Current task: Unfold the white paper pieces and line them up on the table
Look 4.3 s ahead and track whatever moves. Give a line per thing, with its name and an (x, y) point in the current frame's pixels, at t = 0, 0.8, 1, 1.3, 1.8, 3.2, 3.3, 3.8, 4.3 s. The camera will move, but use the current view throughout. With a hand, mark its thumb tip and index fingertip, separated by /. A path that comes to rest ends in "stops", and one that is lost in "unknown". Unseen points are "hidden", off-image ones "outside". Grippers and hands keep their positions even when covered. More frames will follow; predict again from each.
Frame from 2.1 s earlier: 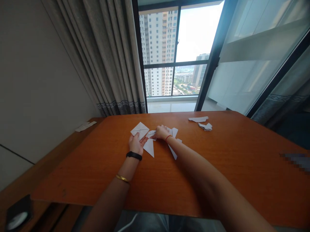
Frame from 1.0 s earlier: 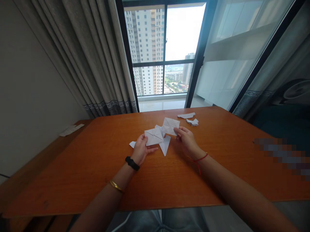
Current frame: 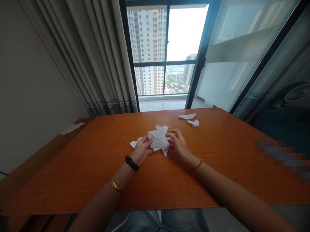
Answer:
folded white paper square: (157, 139) (151, 138) (148, 135) (158, 141) (159, 141) (158, 146) (159, 148) (160, 145) (160, 144)
folded white paper square: (165, 140) (163, 138) (168, 134) (167, 138) hidden hidden hidden hidden hidden
left hand: (155, 139)/(155, 137) (151, 136)/(149, 138) (146, 133)/(145, 134) (156, 140)/(155, 139) (158, 145)/(154, 136) (159, 148)/(152, 144) (161, 150)/(154, 146) (159, 150)/(157, 146) (159, 147)/(157, 146)
right hand: (167, 136)/(166, 134) (165, 137)/(165, 136) (169, 133)/(169, 133) (163, 138)/(162, 138) (160, 144)/(158, 141) (162, 146)/(162, 142) (162, 147)/(163, 142) (164, 146)/(165, 145) (163, 148)/(164, 147)

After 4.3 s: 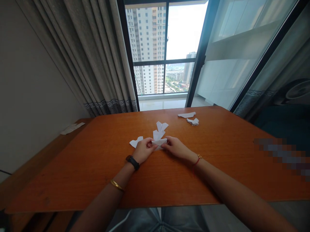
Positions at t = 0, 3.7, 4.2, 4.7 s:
folded white paper square: (159, 143) (194, 128) (199, 128) (199, 128)
white paper heart: (135, 142) (135, 142) (142, 144) (152, 134)
right hand: (162, 146)/(163, 145) (191, 130)/(191, 125) (160, 135)/(164, 135) (162, 132)/(165, 132)

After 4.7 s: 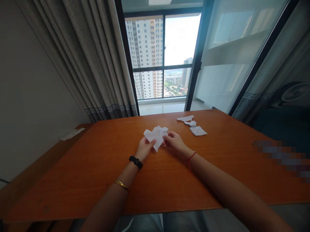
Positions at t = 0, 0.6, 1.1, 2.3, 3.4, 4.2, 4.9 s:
white paper heart: (152, 138) (142, 139) (147, 139) (162, 146) hidden hidden hidden
white paper heart: (164, 130) (161, 131) (165, 128) (162, 140) (162, 144) (165, 143) (166, 141)
left hand: (157, 139)/(154, 136) (145, 139)/(142, 135) (149, 140)/(148, 136) (159, 148)/(157, 141) (158, 150)/(160, 149) (158, 142)/(158, 136) (155, 139)/(155, 137)
right hand: (162, 137)/(165, 136) (162, 133)/(164, 128) (171, 133)/(172, 133) (166, 143)/(167, 141) (163, 146)/(165, 145) (166, 141)/(164, 141) (165, 141)/(164, 140)

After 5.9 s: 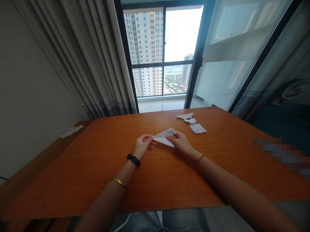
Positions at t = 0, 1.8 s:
left hand: (155, 136)/(153, 138) (159, 140)/(158, 142)

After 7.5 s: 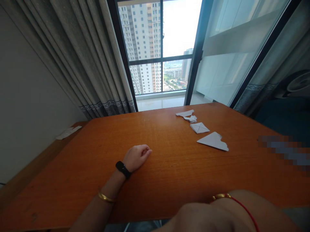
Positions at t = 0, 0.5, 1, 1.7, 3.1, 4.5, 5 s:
left hand: (151, 150)/(149, 154) (151, 150)/(149, 154) (151, 150)/(151, 154) (157, 162)/(157, 164) (153, 161)/(156, 163) (151, 154)/(153, 157) (147, 151)/(149, 153)

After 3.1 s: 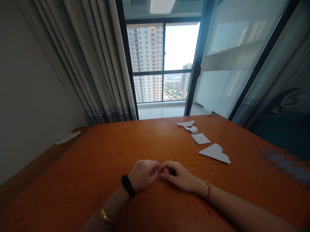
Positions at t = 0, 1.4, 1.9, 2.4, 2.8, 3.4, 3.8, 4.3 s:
left hand: (155, 171)/(158, 173) (153, 164)/(155, 167) (150, 160)/(151, 162) (154, 163)/(157, 164) (152, 166)/(156, 169) (152, 166)/(152, 171) stops
right hand: (162, 175)/(159, 172) (162, 177)/(155, 163) (162, 177)/(155, 165) (162, 177)/(155, 164) (162, 178)/(155, 166) stops

